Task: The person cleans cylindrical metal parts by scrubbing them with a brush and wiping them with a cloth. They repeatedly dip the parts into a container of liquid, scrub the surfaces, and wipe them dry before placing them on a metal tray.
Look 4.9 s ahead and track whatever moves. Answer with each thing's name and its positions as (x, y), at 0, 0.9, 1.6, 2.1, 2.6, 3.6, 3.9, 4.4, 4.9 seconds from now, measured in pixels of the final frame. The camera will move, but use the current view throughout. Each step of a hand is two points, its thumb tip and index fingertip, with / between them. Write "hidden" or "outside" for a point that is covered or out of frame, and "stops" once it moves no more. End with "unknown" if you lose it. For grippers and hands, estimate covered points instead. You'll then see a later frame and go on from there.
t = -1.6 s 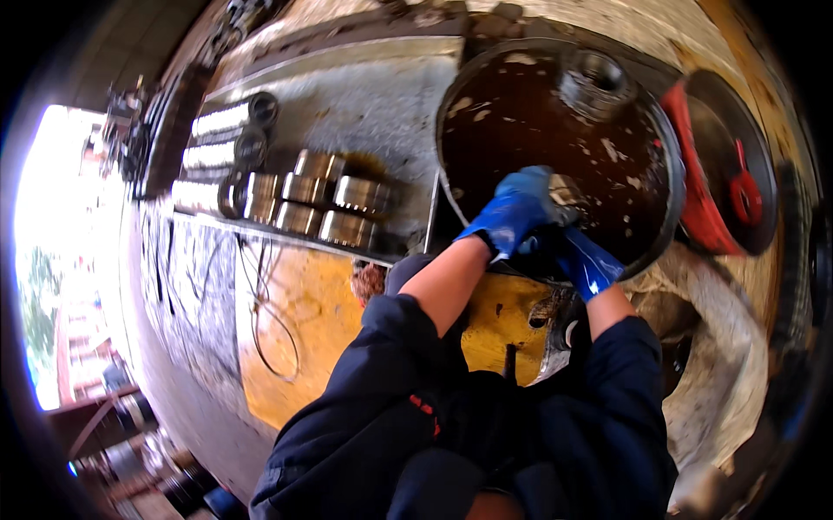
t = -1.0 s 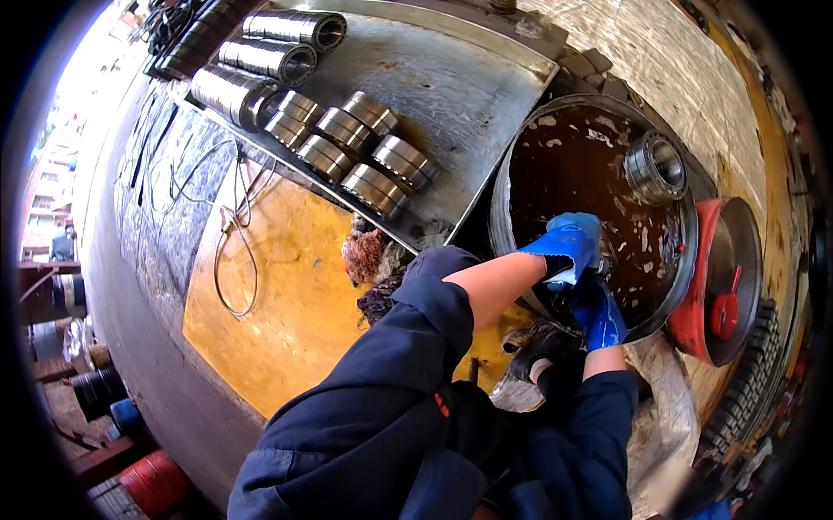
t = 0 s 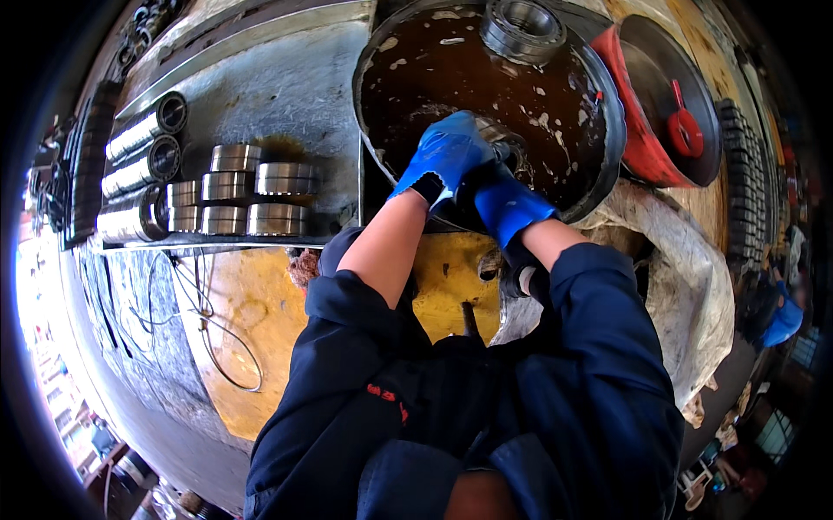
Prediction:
steel roller bearing: (492, 159) (491, 164) (486, 157) (484, 158) (478, 159) (508, 160) (509, 165) (493, 178) (476, 162)
left hand: (500, 152)/(493, 130) (508, 152)/(494, 135) (497, 153)/(463, 124) (498, 155)/(459, 124) (500, 150)/(465, 130) (499, 155)/(492, 146) (494, 152)/(487, 144) (497, 159)/(494, 149) (512, 154)/(473, 132)

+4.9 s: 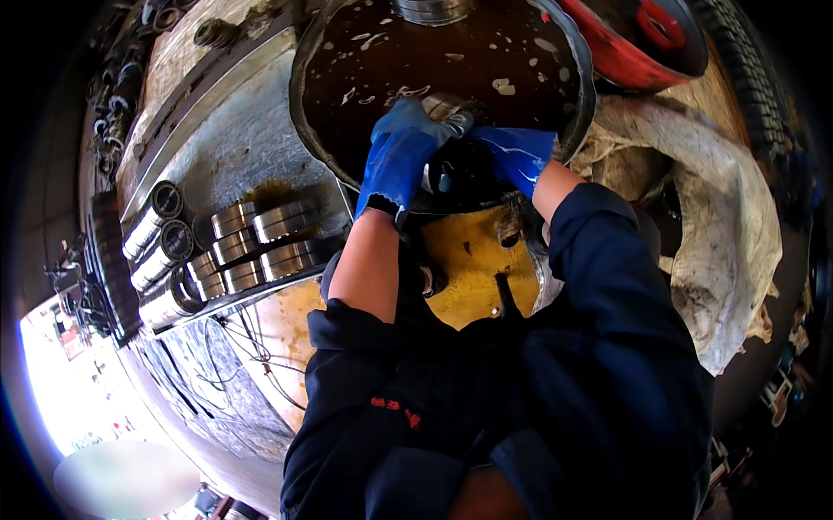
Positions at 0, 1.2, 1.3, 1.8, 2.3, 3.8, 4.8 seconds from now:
left hand: (469, 118)/(427, 111) (465, 117)/(422, 115) (468, 118)/(424, 117) (470, 113)/(429, 108) (468, 112)/(439, 98) (431, 143)/(430, 127) (439, 150)/(391, 119)
right hand: (463, 156)/(458, 141) (462, 158)/(458, 143) (463, 156)/(459, 142) (453, 160)/(446, 147) (442, 167)/(435, 153) (479, 132)/(477, 134) (489, 132)/(482, 120)

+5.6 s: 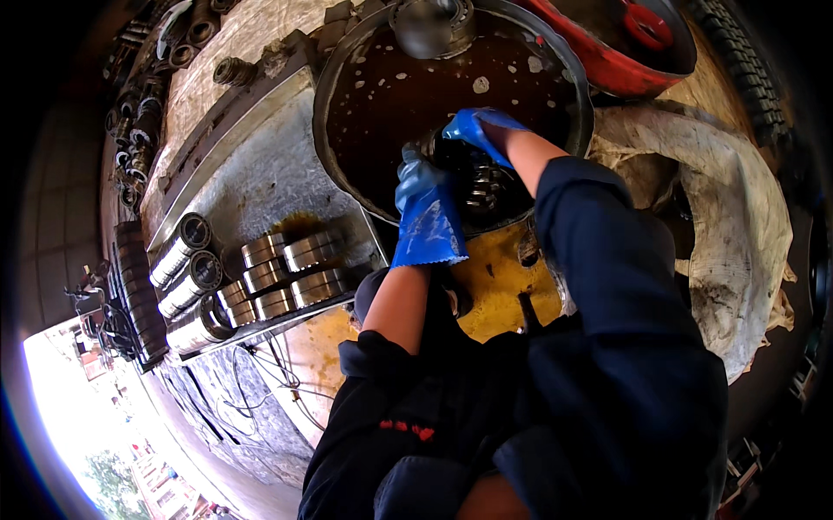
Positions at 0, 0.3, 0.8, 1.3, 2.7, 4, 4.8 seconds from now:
steel roller bearing: (462, 169) (449, 160) (457, 167) (462, 167) (464, 164) (468, 153) (466, 155)
left hand: (435, 182)/(405, 157) (432, 183)/(404, 159) (435, 178)/(409, 157) (439, 175)/(413, 157) (440, 165)/(412, 152) stops
right hand: (446, 135)/(445, 133) (455, 154)/(451, 151) (443, 145)/(446, 139) (445, 157)/(447, 129) (456, 141)/(460, 130) (462, 159)/(472, 124) (474, 151)/(477, 140)

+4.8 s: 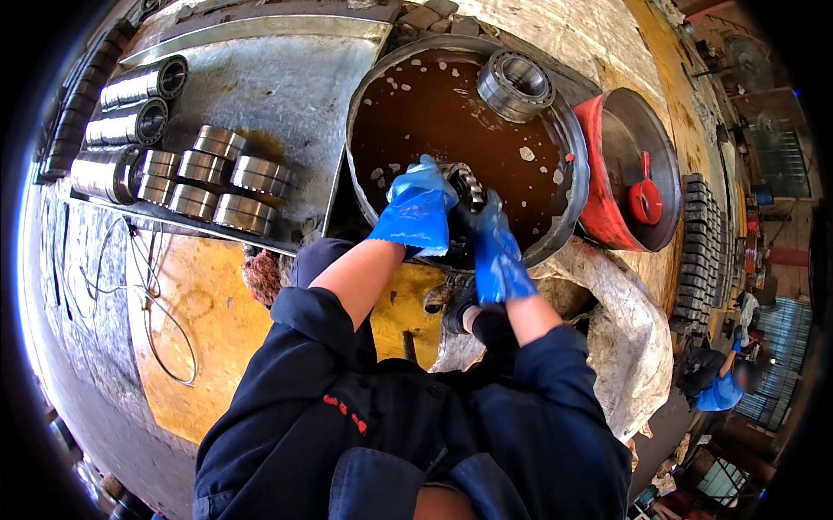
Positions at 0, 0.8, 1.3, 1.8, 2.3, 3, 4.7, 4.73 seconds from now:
right hand: (465, 199)/(472, 192) (457, 177)/(454, 171) (461, 183)/(468, 179) (465, 207)/(485, 198) (461, 197)/(480, 185) (458, 201)/(483, 190) (450, 221)/(464, 210) (450, 227)/(462, 214)

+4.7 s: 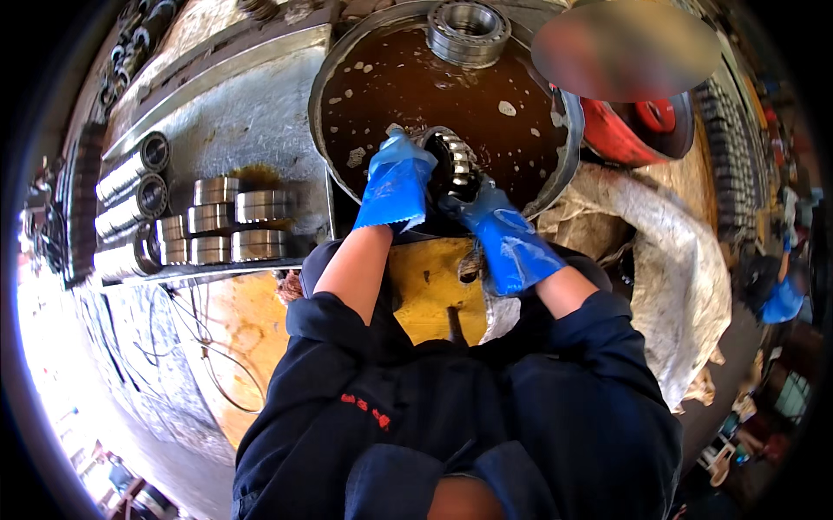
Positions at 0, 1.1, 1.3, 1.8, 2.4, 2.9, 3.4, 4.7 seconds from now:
steel roller bearing: (444, 165) (435, 176) (434, 172) (436, 169) (446, 154) (458, 165) (461, 163) (407, 165)
brush with red-tipped handle: (552, 95) (552, 95) (552, 95) (552, 95) (552, 95) (546, 99) (533, 109) (475, 154)
left hand: (425, 152)/(406, 141) (428, 142)/(409, 123) (430, 143)/(411, 117) (435, 160)/(425, 124) (456, 174)/(420, 135) (454, 187)/(441, 147) (451, 187)/(440, 140) (413, 196)/(387, 157)
right hand: (453, 194)/(464, 177) (474, 200)/(466, 196) (470, 195)/(466, 191) (423, 189)/(426, 172) (532, 114)/(548, 124) (528, 124)/(542, 117) (526, 104)/(535, 104) (465, 141)/(466, 139)

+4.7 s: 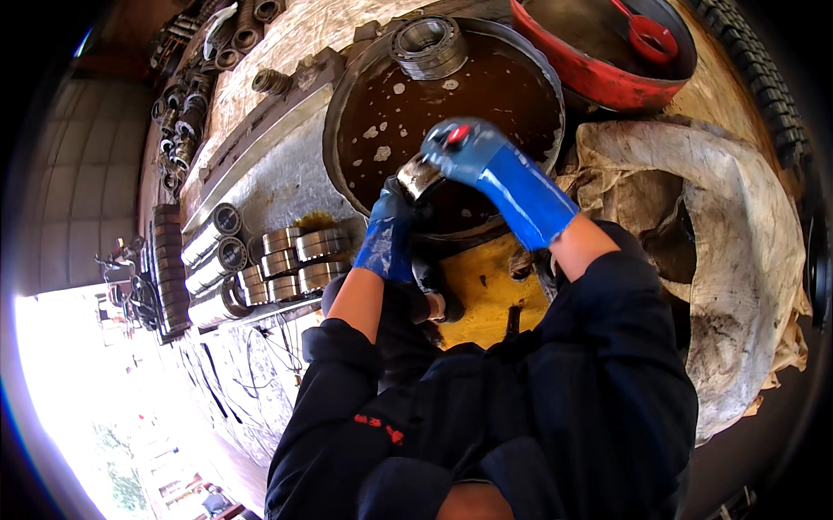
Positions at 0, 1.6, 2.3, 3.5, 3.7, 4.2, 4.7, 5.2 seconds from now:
steel roller bearing: (420, 182) (457, 163) (426, 180) (419, 178) (428, 174) (465, 167) (427, 176) (432, 170)
brush with red-tipped handle: (439, 153) (507, 124) (446, 126) (441, 129) (467, 120) (501, 127) (475, 123) (481, 154)
left hand: (432, 207)/(403, 181) (454, 174)/(441, 145) (409, 208)/(388, 177) (407, 208)/(387, 171) (419, 196)/(399, 153) (462, 172)/(451, 148) (425, 197)/(406, 158) (429, 179)/(414, 164)
right hand: (433, 146)/(439, 143) (495, 120)/(500, 120) (436, 107)/(438, 118) (438, 103)/(441, 119) (460, 104)/(468, 118) (484, 117)/(495, 120) (473, 106)/(474, 115) (474, 158)/(488, 153)

